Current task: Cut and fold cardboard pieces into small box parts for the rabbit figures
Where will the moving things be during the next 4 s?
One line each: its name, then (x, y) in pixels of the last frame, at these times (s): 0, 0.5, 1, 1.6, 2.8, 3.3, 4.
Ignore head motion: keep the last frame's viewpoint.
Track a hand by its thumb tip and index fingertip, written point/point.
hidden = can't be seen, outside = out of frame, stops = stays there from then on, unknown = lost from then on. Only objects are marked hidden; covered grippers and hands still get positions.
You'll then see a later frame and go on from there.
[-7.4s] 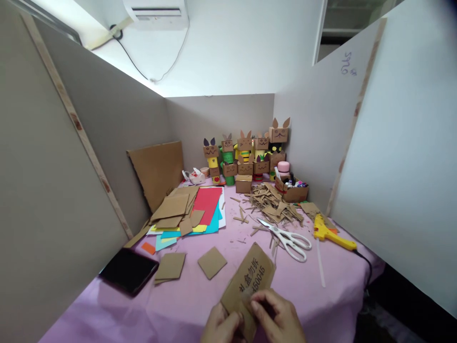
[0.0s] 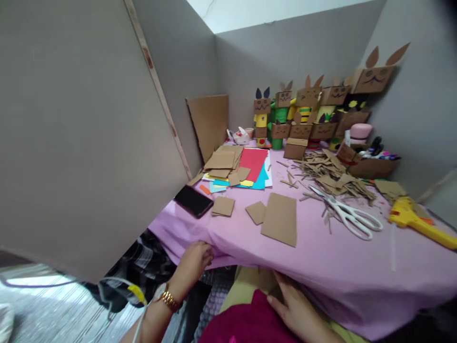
small cardboard square: (256, 212) (256, 212) (256, 212) (250, 202) (300, 231) (302, 228) (280, 223)
stack of small cardboard squares: (223, 207) (223, 207) (223, 207) (223, 207) (226, 203) (244, 206) (238, 203)
left hand: (214, 256)/(213, 260) (196, 312)/(202, 310) (250, 229)/(254, 221) (247, 202)/(244, 196) (226, 209)/(223, 199) (247, 209)/(242, 196) (275, 214)/(274, 209)
right hand: (272, 298)/(273, 268) (272, 313)/(260, 279) (285, 254)/(275, 249) (301, 243)/(294, 242) (307, 231)/(304, 230) (308, 227)/(305, 229) (289, 228)/(288, 223)

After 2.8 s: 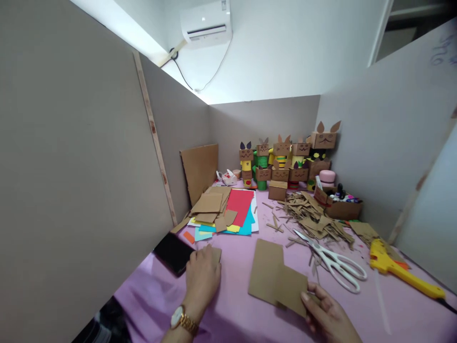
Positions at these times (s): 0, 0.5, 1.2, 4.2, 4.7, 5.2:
large rectangular cardboard piece with print on one side: (266, 271) (266, 271) (269, 263) (304, 288) (278, 267) (288, 276)
small cardboard square: (292, 290) (293, 287) (271, 281) (282, 303) (270, 287) (282, 298)
stack of small cardboard squares: (214, 256) (231, 260) (223, 260) stops
left hand: (215, 263)/(211, 250) (236, 263)/(231, 246) (264, 269)/(264, 262) unknown
right hand: (298, 291)/(297, 288) (298, 285)/(298, 287) (281, 286)/(279, 280) (290, 304)/(290, 292) (298, 305)/(282, 298) (290, 330)/(287, 310)

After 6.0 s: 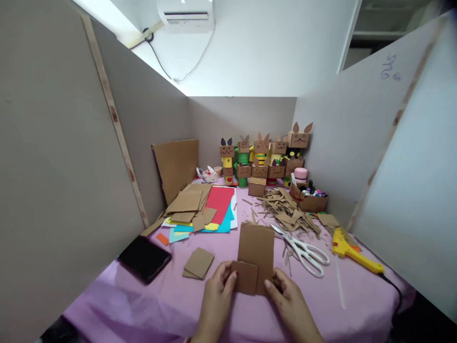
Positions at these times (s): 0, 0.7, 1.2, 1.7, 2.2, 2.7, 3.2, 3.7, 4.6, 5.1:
small cardboard square: (244, 277) (250, 282) (246, 279) (246, 278) (245, 277) (231, 279) (246, 269) (245, 275) (251, 275) (250, 275)
left hand: (235, 269)/(239, 261) (247, 278)/(259, 270) (238, 280)/(245, 270) (236, 281)/(246, 272) (235, 281)/(239, 265) (232, 288)/(231, 301) (256, 290)/(260, 293) (234, 275)/(240, 271) (234, 285)/(246, 276) (239, 278)/(244, 279)
right hand: (263, 278)/(259, 277) (257, 288)/(253, 278) (259, 282)/(254, 276) (257, 278)/(256, 274) (257, 277)/(256, 274) (259, 273)/(259, 278) (258, 274)/(259, 284) (257, 277)/(251, 268) (263, 280)/(258, 267) (263, 280)/(256, 262)

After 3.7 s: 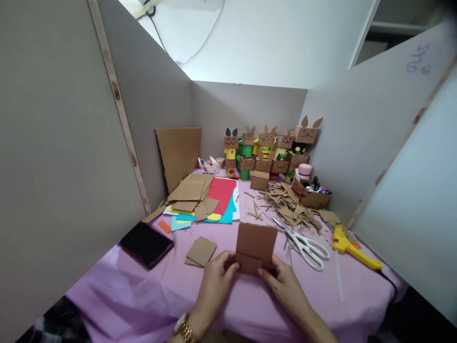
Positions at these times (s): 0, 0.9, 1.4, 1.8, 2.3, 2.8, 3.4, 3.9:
left hand: (238, 265)/(244, 261) (238, 274)/(249, 266) (242, 267)/(247, 269) (243, 269)/(252, 265) (249, 263)/(251, 265) (242, 266)/(250, 264) stops
right hand: (260, 267)/(254, 258) (265, 270)/(261, 258) (265, 270)/(259, 253) (265, 271)/(258, 253) (264, 256)/(262, 256) (264, 262)/(259, 254) stops

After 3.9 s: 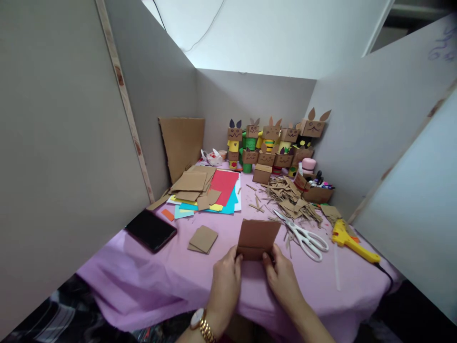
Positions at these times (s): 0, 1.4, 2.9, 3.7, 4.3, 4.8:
large rectangular cardboard piece with print on one side: (257, 239) (255, 240) (256, 240) (252, 238) (259, 253) (257, 253)
small cardboard square: (251, 253) (249, 253) (250, 253) (248, 253) (255, 275) (254, 275)
left hand: (240, 255)/(247, 248) (243, 256)/(247, 247) (247, 253)/(249, 248) (246, 250)/(247, 249) (256, 263)/(254, 270) (255, 261)/(249, 272)
right hand: (265, 253)/(260, 249) (261, 248)/(257, 244) (263, 255)/(259, 249) (259, 254)/(256, 250) (263, 266)/(262, 273) (268, 265)/(267, 254)

